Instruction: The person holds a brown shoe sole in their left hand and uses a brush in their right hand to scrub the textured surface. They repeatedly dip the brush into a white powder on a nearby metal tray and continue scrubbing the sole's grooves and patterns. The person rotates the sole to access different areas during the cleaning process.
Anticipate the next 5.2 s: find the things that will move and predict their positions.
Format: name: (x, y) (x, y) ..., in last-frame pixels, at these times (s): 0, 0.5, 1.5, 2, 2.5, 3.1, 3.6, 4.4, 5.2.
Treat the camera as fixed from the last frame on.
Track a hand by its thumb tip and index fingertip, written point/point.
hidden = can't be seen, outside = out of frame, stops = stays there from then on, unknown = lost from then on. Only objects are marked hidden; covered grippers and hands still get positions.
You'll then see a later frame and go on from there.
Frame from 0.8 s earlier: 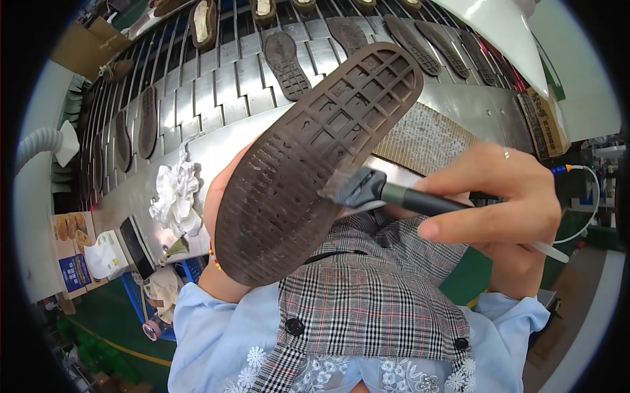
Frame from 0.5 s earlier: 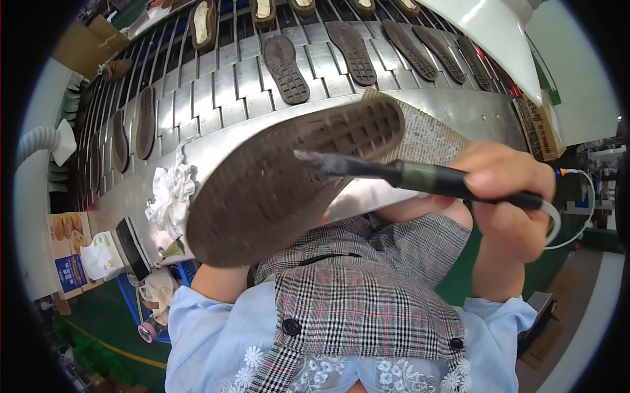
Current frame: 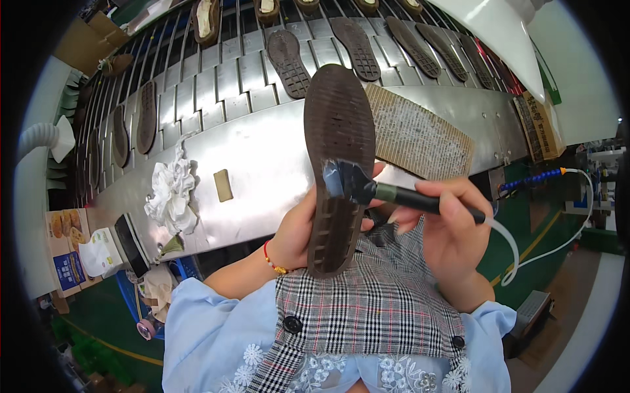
brown shoe sole: (339, 167) (298, 135) (224, 117) (256, 127) (293, 141) (318, 167) (313, 176) (295, 174) (206, 77)
brown shoe sole: (147, 117) (147, 117) (147, 117) (147, 117) (147, 117) (147, 117) (147, 117) (147, 117) (164, 112)
black brush with feed tube: (399, 196) (360, 226) (335, 261) (342, 283) (360, 287) (374, 280) (399, 264) (421, 174) (429, 160)
left hand: (319, 170)/(363, 164) (271, 152)/(321, 116) (176, 134)/(220, 63) (196, 114)/(272, 70) (236, 104)/(325, 86) (243, 126)/(335, 129) (222, 136)/(326, 139) (187, 160)/(279, 150) (169, 108)/(158, 109)
right hand: (447, 192)/(415, 182) (382, 255)/(386, 222) (364, 297)/(354, 274) (375, 306)/(359, 288) (401, 312)/(378, 296) (413, 305)/(407, 303) (445, 292)/(432, 285) (466, 236)/(455, 211) (461, 177)/(447, 158)

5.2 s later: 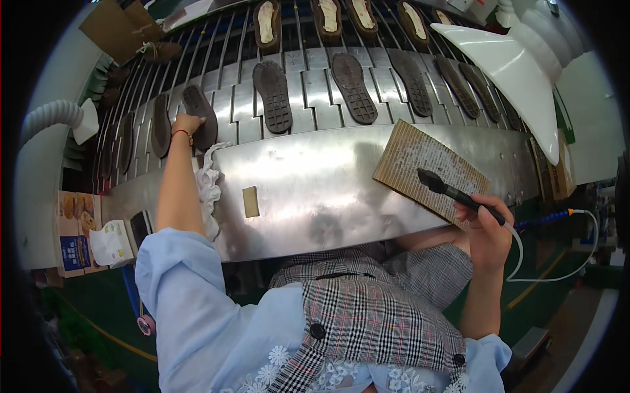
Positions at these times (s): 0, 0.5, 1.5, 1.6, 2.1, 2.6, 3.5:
brown shoe sole: (200, 116) (261, 139) (273, 151) (268, 148) (273, 148) (319, 176) (354, 201)
black brush with feed tube: (459, 196) (428, 197) (353, 296) (359, 273) (347, 293) (359, 306) (424, 271)
left hand: (205, 113)/(193, 111) (229, 129)/(269, 97) (232, 165)/(280, 112) (227, 164)/(272, 109) (219, 144)/(265, 93) (283, 136)/(347, 119) (291, 146)/(362, 156)
right hand: (484, 213)/(474, 195) (475, 196)/(447, 190) (372, 314)/(376, 294) (373, 311)/(374, 290) (376, 322)/(367, 311) (396, 318)/(385, 311) (461, 294)/(452, 282)

